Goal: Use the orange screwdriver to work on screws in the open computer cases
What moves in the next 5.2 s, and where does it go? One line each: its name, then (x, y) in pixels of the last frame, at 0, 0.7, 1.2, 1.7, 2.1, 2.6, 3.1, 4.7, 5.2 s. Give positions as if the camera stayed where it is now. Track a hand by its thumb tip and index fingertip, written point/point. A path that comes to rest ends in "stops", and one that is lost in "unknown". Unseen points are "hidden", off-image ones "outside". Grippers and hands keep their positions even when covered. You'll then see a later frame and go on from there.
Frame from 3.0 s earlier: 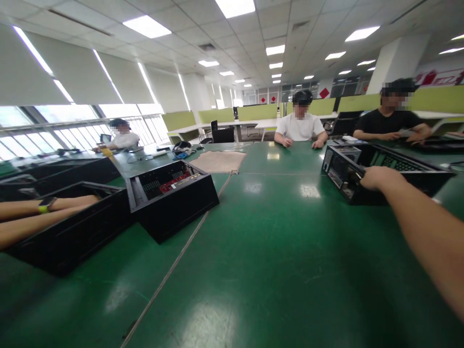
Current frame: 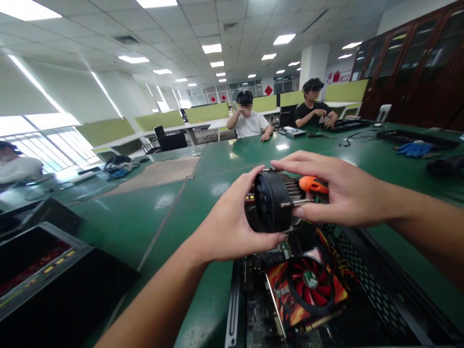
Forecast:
orange-handled screwdriver: (310, 185) (302, 189) (291, 193) (279, 212) (276, 211) (275, 215) (277, 216) (250, 220) hidden
black computer case with red graphics card: (315, 280) (315, 280) (315, 280) (315, 280) (315, 280) (315, 280) (315, 280) (315, 280) (271, 231)
round black CPU cooler fan: (276, 201) (278, 241) (277, 239) (269, 237) stops
left hand: (281, 236)/(267, 167) (266, 258)/(274, 230) (268, 253)/(277, 225) (241, 214)/(248, 214) (252, 215)/(256, 211) (251, 216)/(255, 212) (252, 216)/(253, 212) (240, 214)/(248, 221) (209, 331)/(232, 285)
right hand: (297, 209)/(272, 166) (298, 200)/(291, 188) (292, 198)/(279, 184) (281, 212)/(269, 205) (279, 213)/(267, 206) (279, 219)/(267, 213) (279, 223)/(269, 215) (246, 225)/(244, 220) unknown

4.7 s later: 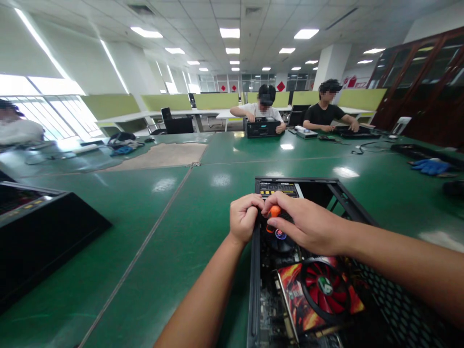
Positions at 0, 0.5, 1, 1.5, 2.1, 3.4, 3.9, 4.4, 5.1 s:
orange-handled screwdriver: (274, 217) hidden hidden hidden (283, 254) (288, 254) stops
black computer case with red graphics card: (323, 266) (276, 215) (254, 191) (238, 174) (225, 138) stops
left hand: (259, 208)/(266, 217) (237, 331)/(258, 284) unknown

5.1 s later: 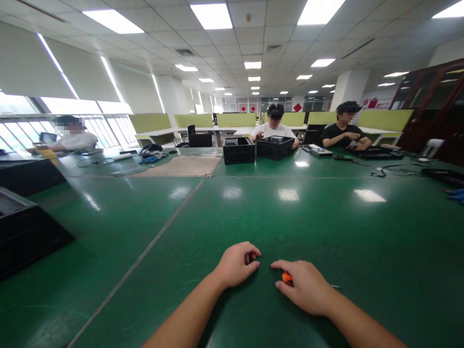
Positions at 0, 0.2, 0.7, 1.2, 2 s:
orange-handled screwdriver: (289, 278) (289, 280) (283, 274) (280, 279) (278, 275)
black computer case with turquoise fan: (275, 147) (275, 147) (275, 147) (275, 147) (306, 175)
left hand: (256, 265)/(260, 259) (256, 265)/(260, 259) (263, 259)/(261, 271) (261, 260)/(266, 231) (295, 182)/(291, 175)
right hand: (279, 284)/(270, 268) (279, 285)/(271, 268) (288, 282)/(271, 266) (269, 286)/(264, 264) (270, 282)/(263, 261)

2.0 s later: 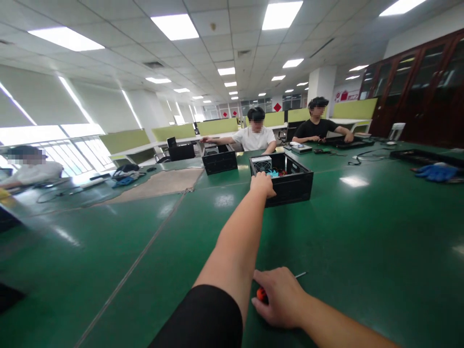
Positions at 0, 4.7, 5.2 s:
black computer case with turquoise fan: (281, 179) hidden outside
left hand: (274, 186)/(270, 179) outside unknown

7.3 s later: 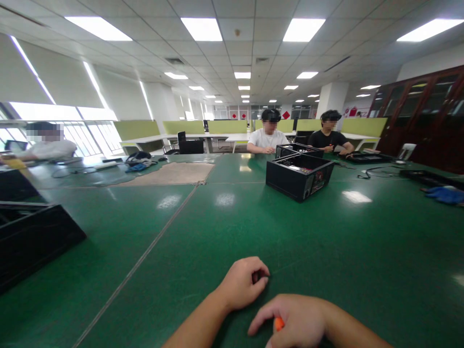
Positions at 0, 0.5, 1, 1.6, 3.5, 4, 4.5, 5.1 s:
orange-handled screwdriver: (279, 324) (279, 325) (278, 322) (276, 325) hidden (409, 234) (320, 248) (317, 244)
black computer case with red graphics card: (299, 151) (299, 151) (299, 151) (299, 151) hidden (346, 315) stops
red flame-patterned graphics card: hidden hidden hidden hidden (322, 326) outside outside outside
left hand: (264, 283)/(268, 280) (263, 284)/(269, 280) (264, 283)/(269, 279) (263, 284)/(269, 281) (318, 314)/(314, 313) outside (315, 336)/(328, 319) (274, 238)/(266, 264)

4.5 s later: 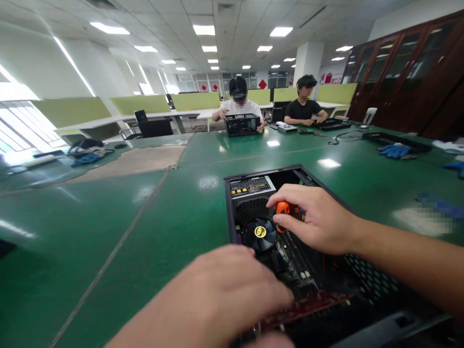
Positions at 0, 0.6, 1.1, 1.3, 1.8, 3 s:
orange-handled screwdriver: (282, 213) (281, 210) (281, 207) (279, 209) (281, 210) (248, 217)
left hand: (271, 289)/(283, 272) (241, 212)/(236, 237) (241, 212)/(235, 237) (241, 211)/(235, 237) (241, 211)/(237, 236) (233, 212)/(236, 235)
right hand: (277, 217)/(268, 212) (277, 211)/(270, 207) (277, 209)/(271, 205) (277, 210)/(270, 206) (277, 213)/(270, 208) (251, 219)/(235, 219)

